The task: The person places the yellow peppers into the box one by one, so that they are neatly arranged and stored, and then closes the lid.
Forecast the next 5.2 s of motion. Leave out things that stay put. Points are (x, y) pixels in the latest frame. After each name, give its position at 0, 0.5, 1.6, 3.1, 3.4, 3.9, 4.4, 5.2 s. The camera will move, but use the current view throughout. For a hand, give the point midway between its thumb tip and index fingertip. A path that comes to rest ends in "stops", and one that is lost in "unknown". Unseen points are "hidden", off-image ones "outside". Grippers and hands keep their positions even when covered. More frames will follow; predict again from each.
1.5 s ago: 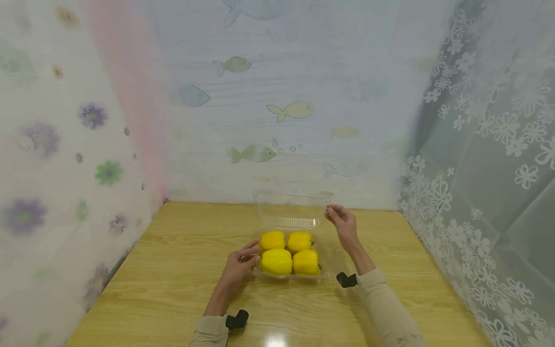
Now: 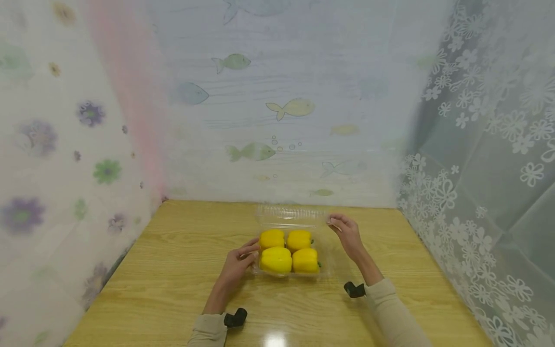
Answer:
right hand: (326, 218) (327, 224) (326, 238) (325, 257) stops

